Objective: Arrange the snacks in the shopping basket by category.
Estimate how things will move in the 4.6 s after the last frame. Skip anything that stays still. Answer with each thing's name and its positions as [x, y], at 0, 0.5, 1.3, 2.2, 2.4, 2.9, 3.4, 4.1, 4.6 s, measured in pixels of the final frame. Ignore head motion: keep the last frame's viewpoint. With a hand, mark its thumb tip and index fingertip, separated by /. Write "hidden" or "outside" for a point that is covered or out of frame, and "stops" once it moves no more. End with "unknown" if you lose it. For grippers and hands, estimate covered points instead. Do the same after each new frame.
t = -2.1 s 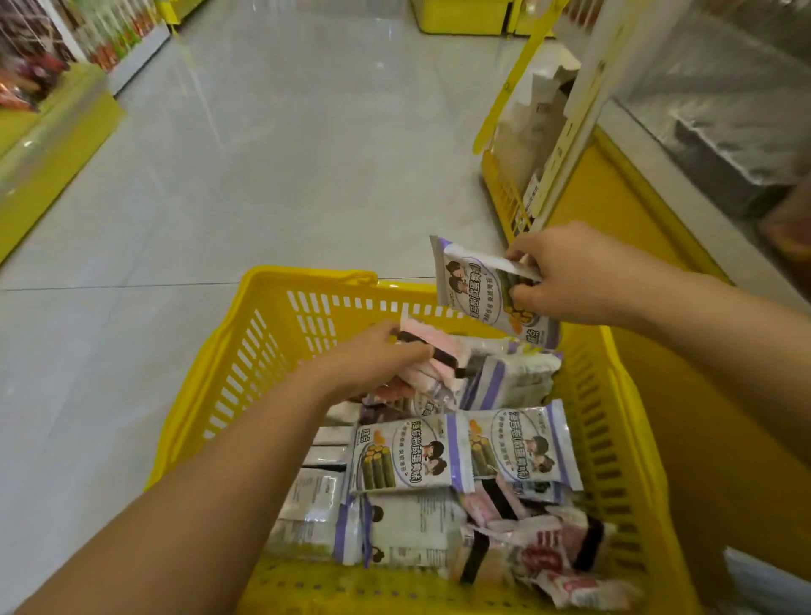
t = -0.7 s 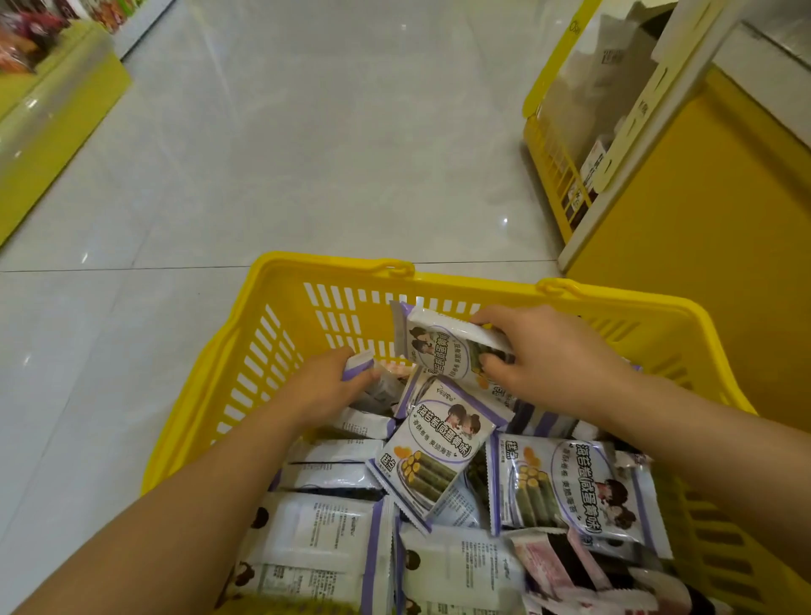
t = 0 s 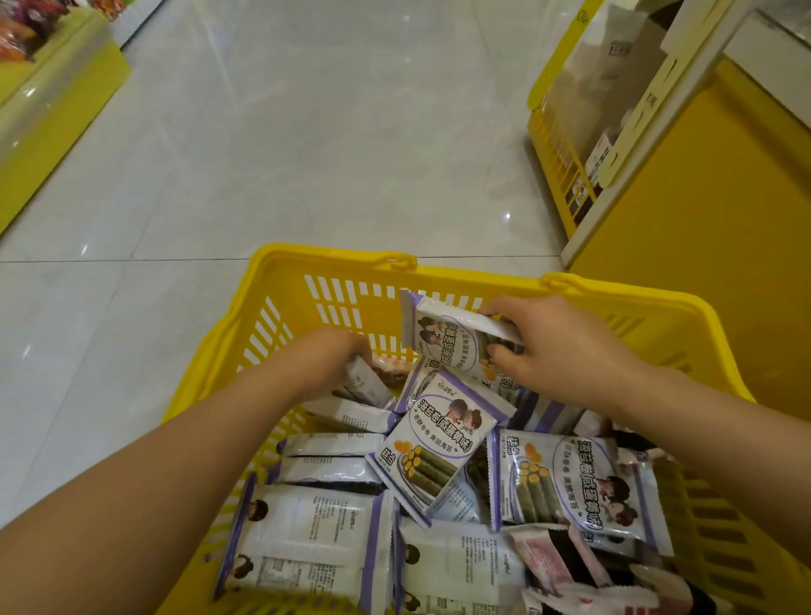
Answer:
white and purple seaweed roll pack: [459, 339] [454, 343] [455, 350] [465, 413] [474, 369] [626, 267] [552, 289] [515, 298] [484, 303]
white and purple seaweed roll pack: [440, 440] [440, 440] [440, 440] [440, 440] [440, 440] [440, 440] [426, 440] [380, 405] [382, 363]
white and purple seaweed roll pack: [365, 380] [378, 391] [378, 413] [356, 422] stops
pink snack packet with red picture: [392, 365] [392, 365] [392, 365] [381, 386] [389, 365] [567, 352] [611, 364] stops
left hand: [345, 370]/[369, 360] [354, 378]/[350, 360] [389, 401]/[385, 392] [363, 373]/[356, 378] [361, 338]/[353, 354] [552, 326]/[548, 348] [434, 417]/[405, 389] [408, 379]/[383, 381] [381, 361]/[388, 338]
right hand: [483, 342]/[467, 308] [478, 345]/[462, 311] [478, 349]/[461, 314] [496, 398]/[467, 384] [514, 369]/[494, 352] [693, 248]/[688, 231] [611, 279]/[606, 259] [568, 296]/[556, 269] [526, 304]/[516, 282]

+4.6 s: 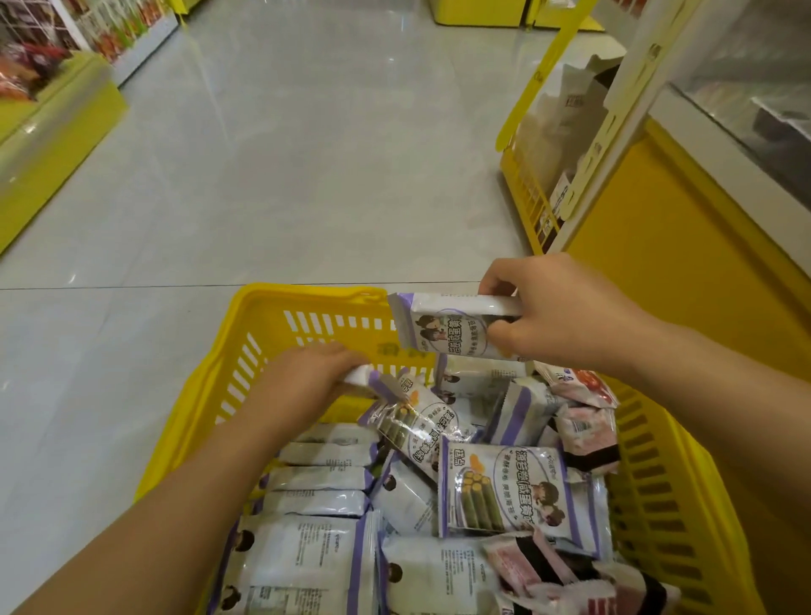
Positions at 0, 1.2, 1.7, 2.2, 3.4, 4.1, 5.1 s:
white and purple seaweed roll pack: [456, 325] [476, 372] [476, 372] [476, 372] [420, 412] [391, 393] [317, 417]
white and purple seaweed roll pack: [365, 380] [324, 390] [335, 389] [335, 389] [335, 389] hidden hidden
white and purple seaweed roll pack: [416, 425] [402, 431] [409, 436] [378, 446] [329, 474] [336, 458] [312, 487]
white and purple seaweed roll pack: [522, 412] [522, 412] [522, 412] [522, 412] hidden hidden [507, 423]
left hand: [364, 379]/[370, 357] [322, 397]/[348, 347] [350, 431]/[348, 382] [329, 394]/[334, 356] [341, 521]/[340, 417] [350, 477]/[369, 394] [344, 437]/[368, 394]
right hand: [488, 325]/[479, 306] [398, 394]/[393, 378] [427, 446]/[429, 406] [398, 422]/[392, 406] [420, 400]/[417, 372] [426, 362]/[427, 340] [518, 424]/[481, 375]

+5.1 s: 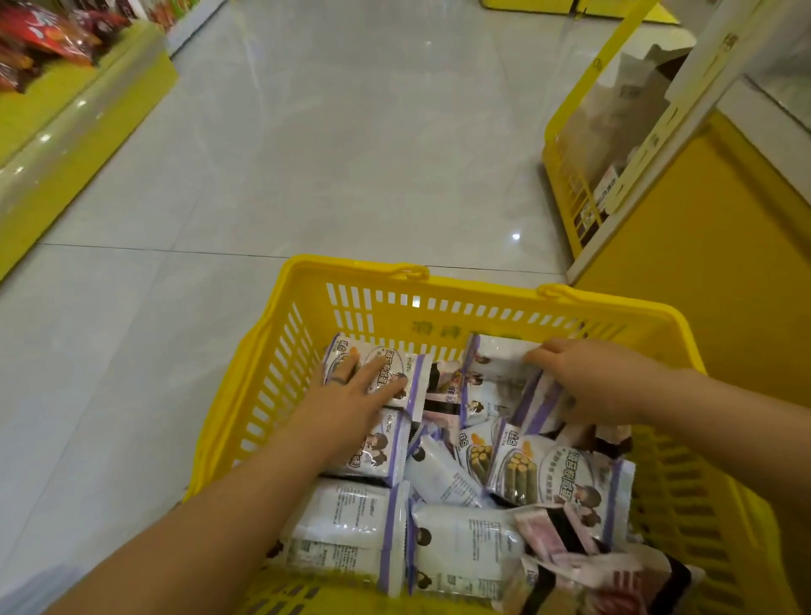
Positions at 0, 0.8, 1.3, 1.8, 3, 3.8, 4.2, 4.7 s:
white and purple seaweed roll pack: [378, 374] [356, 352] [356, 352] [356, 352] hidden hidden hidden hidden
white and purple seaweed roll pack: [545, 403] [535, 389] [453, 340] [386, 336] [377, 362] [365, 353] stops
white and purple seaweed roll pack: [504, 358] [504, 358] [502, 358] [500, 359] [517, 458] [377, 440] [371, 429] [368, 430]
white and purple seaweed roll pack: [466, 549] [466, 549] [466, 549] [466, 549] [466, 549] [466, 549] [454, 550] [522, 415]
left hand: [380, 405]/[405, 368] [389, 401]/[410, 376] [457, 364]/[436, 300] [355, 357]/[395, 297] [350, 389]/[372, 352] [403, 429]/[407, 372] [374, 450]/[395, 375] [362, 443]/[382, 385]
right hand: [552, 407]/[518, 358] [540, 410]/[520, 362] [444, 326]/[443, 308] [507, 377]/[504, 337] [507, 472]/[513, 435] [434, 427]/[438, 419] [452, 560]/[453, 498] [526, 438]/[535, 389]

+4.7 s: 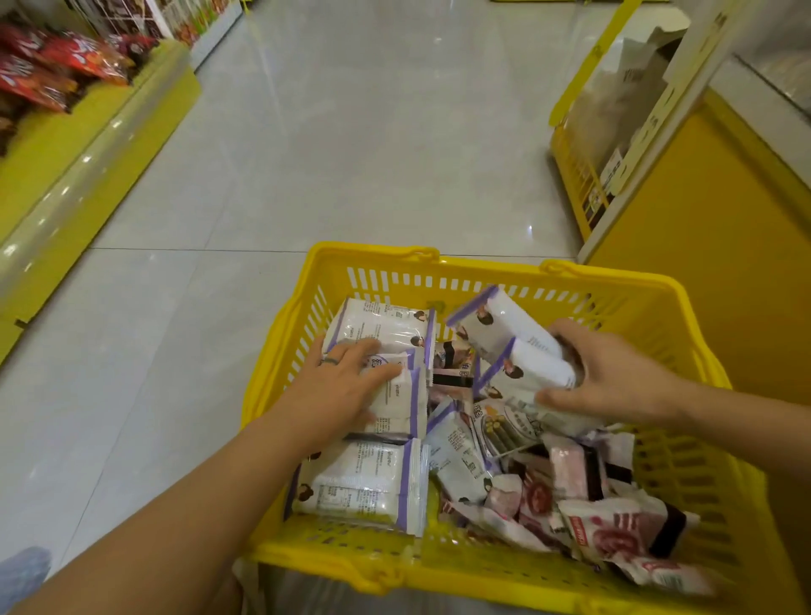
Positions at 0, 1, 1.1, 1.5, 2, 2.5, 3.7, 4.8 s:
white and purple seaweed roll pack: [517, 425] [517, 425] [517, 425] [517, 425] [560, 412] [616, 342] [597, 402] [379, 402]
white and purple seaweed roll pack: [526, 377] [379, 310] [381, 308] [379, 312] [366, 303] stops
white and purple seaweed roll pack: [501, 323] [374, 399] [374, 399] [374, 399] [374, 399] [374, 399] hidden hidden
white and purple seaweed roll pack: [456, 454] [456, 454] [456, 454] [456, 454] [456, 454] hidden [463, 377] [347, 476]
left hand: [383, 410]/[400, 359] [376, 390]/[380, 314] [373, 350]/[387, 301] [382, 353]/[423, 301] [455, 402]/[488, 375] [479, 441]/[485, 432] [458, 375]/[460, 320] [367, 416]/[385, 379]
right hand: [530, 398]/[538, 354] [431, 306]/[436, 294] [429, 301]/[436, 286] [538, 412]/[522, 383] [546, 422]/[570, 401] [590, 348]/[607, 327] [553, 371]/[574, 343] [413, 385]/[407, 344]

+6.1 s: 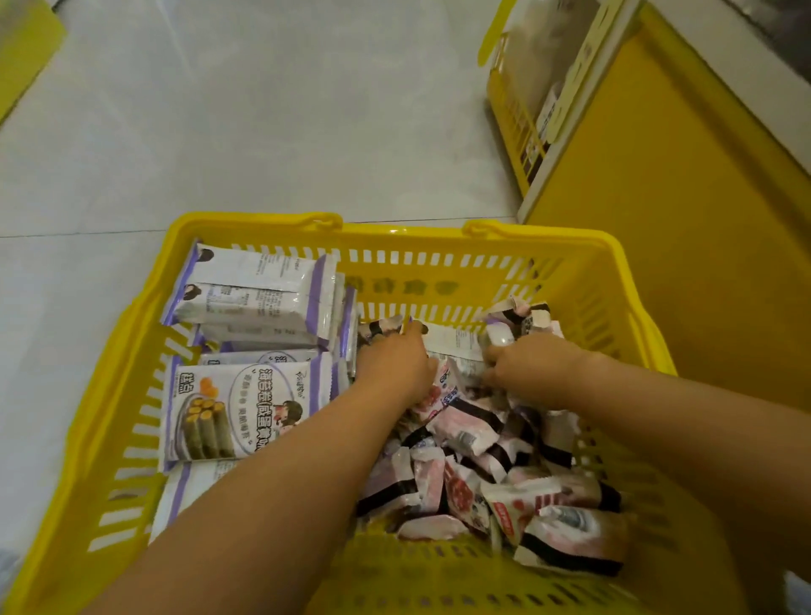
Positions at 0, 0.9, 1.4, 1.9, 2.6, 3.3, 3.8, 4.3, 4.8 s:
white and purple seaweed roll pack: [450, 346] [298, 426] hidden hidden hidden hidden hidden hidden hidden
white and purple seaweed roll pack: [499, 337] [486, 352] [162, 569] [220, 511] stops
pink snack packet with black stripe: [379, 330] [379, 330] [379, 330] [379, 330] [379, 330] [379, 330] [379, 330] [379, 330] [398, 329]
left hand: [433, 355]/[418, 323] [255, 390]/[265, 300] [56, 460]/[90, 414] [233, 437]/[260, 413] [286, 377]/[304, 363] [443, 381]/[388, 333] [456, 377]/[425, 345] [579, 377]/[538, 313] [408, 355]/[404, 309]
right hand: [510, 381]/[476, 370] [435, 309]/[431, 273] [165, 506]/[181, 453] [404, 401]/[403, 350] [393, 374]/[391, 357] [521, 394]/[494, 360] [524, 325]/[501, 317] [568, 329]/[547, 309] [534, 365]/[508, 326]

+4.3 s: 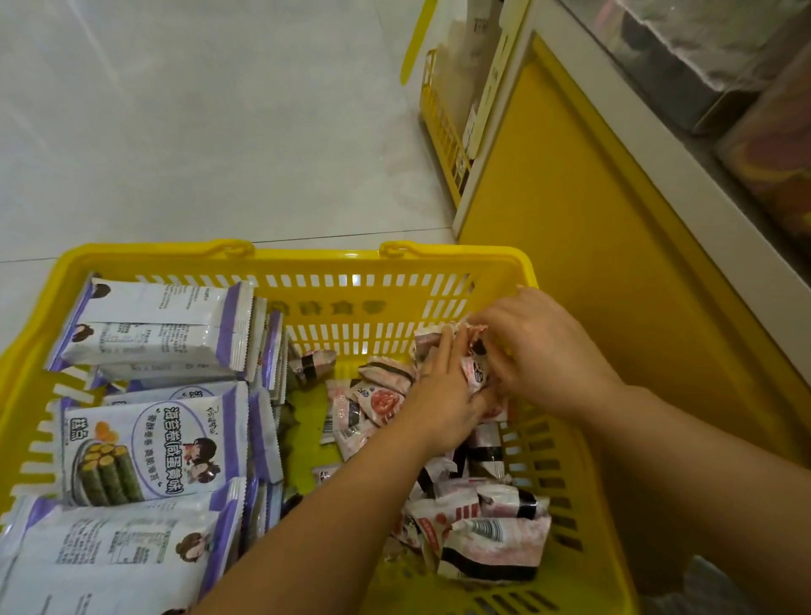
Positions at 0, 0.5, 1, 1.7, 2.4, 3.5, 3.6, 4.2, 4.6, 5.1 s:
pink snack packet with black stripe: [310, 365] [328, 357] [348, 349] [423, 351] [376, 380] [376, 380] [376, 380] [376, 380] hidden hidden
pink snack packet with black stripe: [336, 507] [336, 507] [336, 507] hidden hidden [325, 533] [329, 530] [322, 485] [458, 406] [451, 447]
left hand: [502, 386]/[465, 325] [342, 374]/[337, 328] [339, 342]/[348, 338] [417, 356]/[417, 324] [346, 530]/[362, 434] [356, 514]/[366, 429] [361, 500]/[366, 422] [341, 428]/[341, 402] [441, 351]/[435, 331] [415, 392]/[423, 355]
right hand: [484, 342]/[466, 323] [459, 378]/[436, 340] [453, 379]/[426, 339] [441, 395]/[429, 341] [442, 414]/[423, 357] [445, 410]/[425, 360] [445, 406]/[425, 359] [445, 389]/[419, 334] [460, 330]/[439, 305] [420, 414]/[405, 336]

